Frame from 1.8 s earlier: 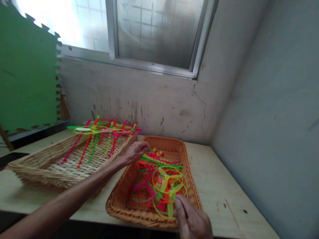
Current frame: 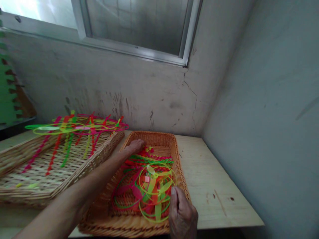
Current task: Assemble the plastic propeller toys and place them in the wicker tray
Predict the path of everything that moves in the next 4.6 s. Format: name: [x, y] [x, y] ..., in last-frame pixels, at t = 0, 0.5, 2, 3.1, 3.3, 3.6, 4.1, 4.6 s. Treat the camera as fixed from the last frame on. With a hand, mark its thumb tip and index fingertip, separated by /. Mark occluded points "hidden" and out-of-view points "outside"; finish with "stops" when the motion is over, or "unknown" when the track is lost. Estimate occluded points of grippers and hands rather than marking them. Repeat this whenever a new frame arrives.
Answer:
green twisted plastic stick: hidden hidden [157, 163] [171, 187] [187, 186] [176, 197] stops
left hand: [142, 146]/[144, 146] [145, 153]/[146, 156] [150, 163]/[151, 165] [169, 194]/[167, 200] [169, 174]/[169, 180] [146, 142]/[147, 145] [146, 146]/[145, 145] [142, 147]/[142, 149]
right hand: [175, 193]/[171, 189] [175, 193]/[171, 191] [176, 192]/[170, 192] [174, 181]/[169, 180] [195, 178]/[189, 179] [178, 185]/[174, 194] [179, 189]/[173, 199] [177, 189]/[173, 196]

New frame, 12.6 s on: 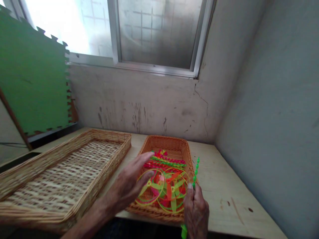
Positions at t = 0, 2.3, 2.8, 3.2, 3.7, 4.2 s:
left hand: [147, 173]/[150, 156] [146, 156]/[150, 155] [151, 158]/[155, 158] unknown

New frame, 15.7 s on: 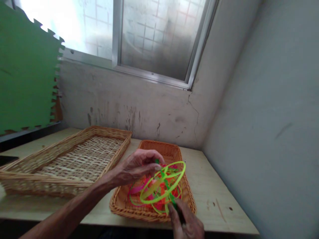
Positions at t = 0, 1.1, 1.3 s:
yellow-green ring propeller: [163, 181] [161, 148] [162, 148]
green twisted plastic stick: [170, 193] [162, 152] [163, 152]
small green plastic cap: [158, 161] [159, 142] [160, 142]
left hand: [162, 167]/[163, 167] [160, 137]/[160, 139] [160, 137]/[160, 139]

